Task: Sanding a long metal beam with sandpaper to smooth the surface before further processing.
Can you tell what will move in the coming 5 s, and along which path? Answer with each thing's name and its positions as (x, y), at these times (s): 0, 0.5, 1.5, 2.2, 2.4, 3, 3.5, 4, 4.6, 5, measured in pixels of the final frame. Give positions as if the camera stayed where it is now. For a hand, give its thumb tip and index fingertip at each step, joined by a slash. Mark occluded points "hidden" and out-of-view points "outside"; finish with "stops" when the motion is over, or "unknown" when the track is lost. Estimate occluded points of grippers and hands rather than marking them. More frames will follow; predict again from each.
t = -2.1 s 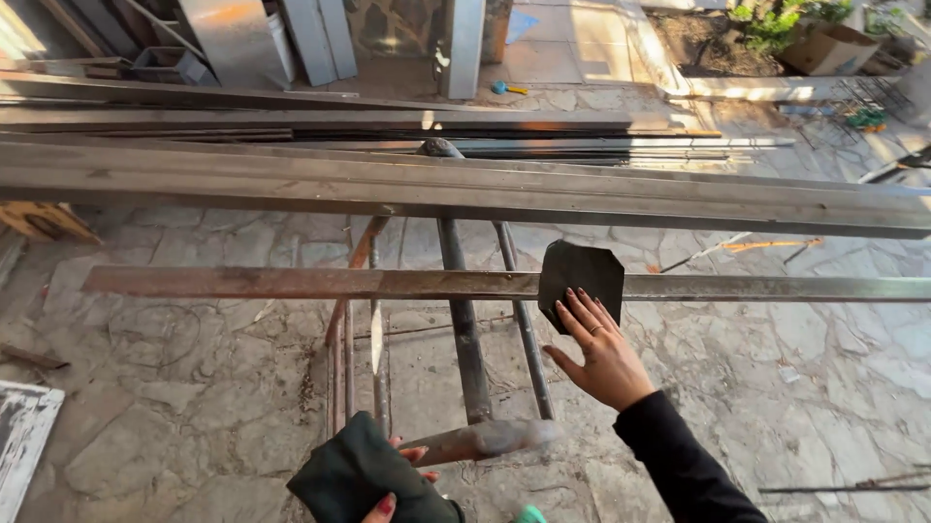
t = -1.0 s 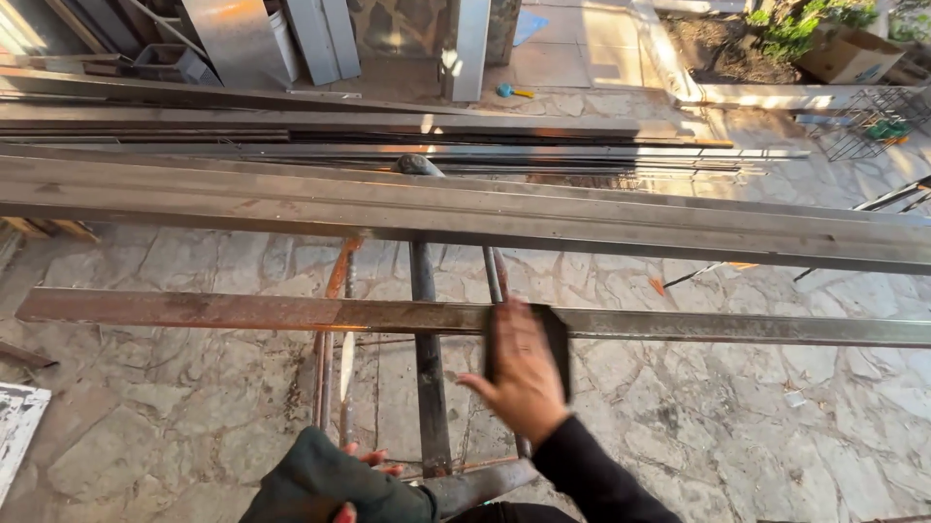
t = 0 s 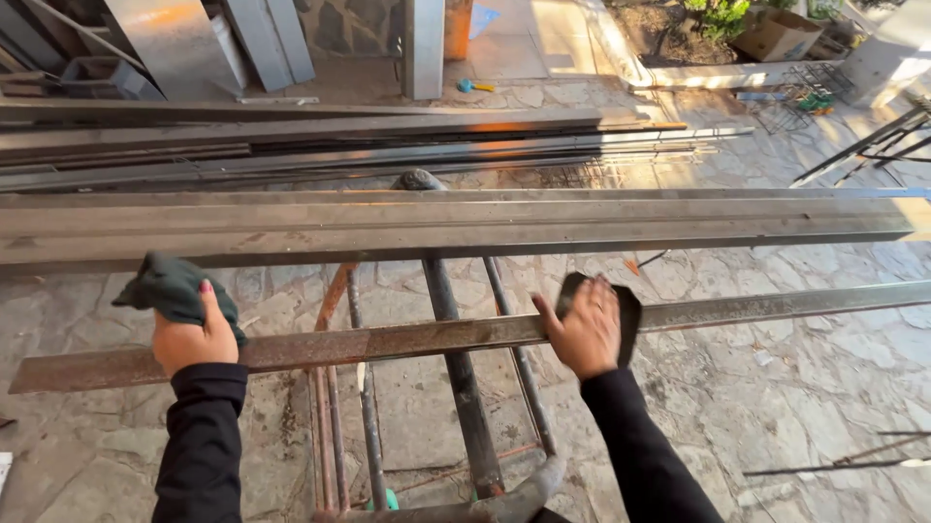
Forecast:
black sandpaper sheet: (599, 317) (564, 335) (501, 342) (444, 358) (497, 327) (442, 368) (520, 331) (498, 326) (549, 328) (538, 329)
dark green cloth: (175, 291) (200, 278) (205, 276) stops
left hand: (206, 288)/(175, 284) (222, 293)/(194, 286) (220, 292)/(203, 303) stops
right hand: (538, 295)/(591, 277) (489, 340)/(554, 288) (435, 388)/(473, 307) (376, 419)/(416, 321) (426, 345)/(476, 284) (378, 437)/(413, 336) (460, 355)/(503, 296) (431, 351)/(483, 291) (492, 346)/(539, 295) (471, 366)/(518, 302)

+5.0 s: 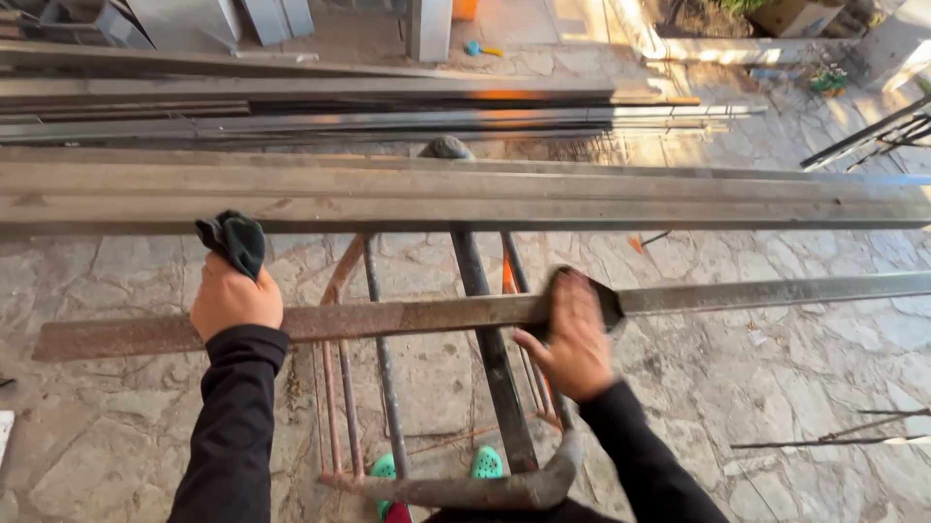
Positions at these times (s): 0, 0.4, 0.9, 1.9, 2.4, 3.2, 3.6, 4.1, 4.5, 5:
black sandpaper sheet: (577, 308) (543, 320) (493, 335) (452, 339) (505, 308) (511, 287) (478, 291) (433, 338) (454, 349) (539, 305)
dark green cloth: (234, 241) (236, 242) (238, 240) (253, 240) (253, 240) (246, 241) stops
right hand: (507, 343)/(556, 280) (473, 363)/(523, 287) (439, 395)/(475, 300) (406, 403)/(429, 302) (456, 354)/(485, 275) (457, 322)/(497, 256) (427, 328)/(465, 256) (389, 398)/(414, 302) (414, 423)/(437, 318) (489, 343)/(530, 274)

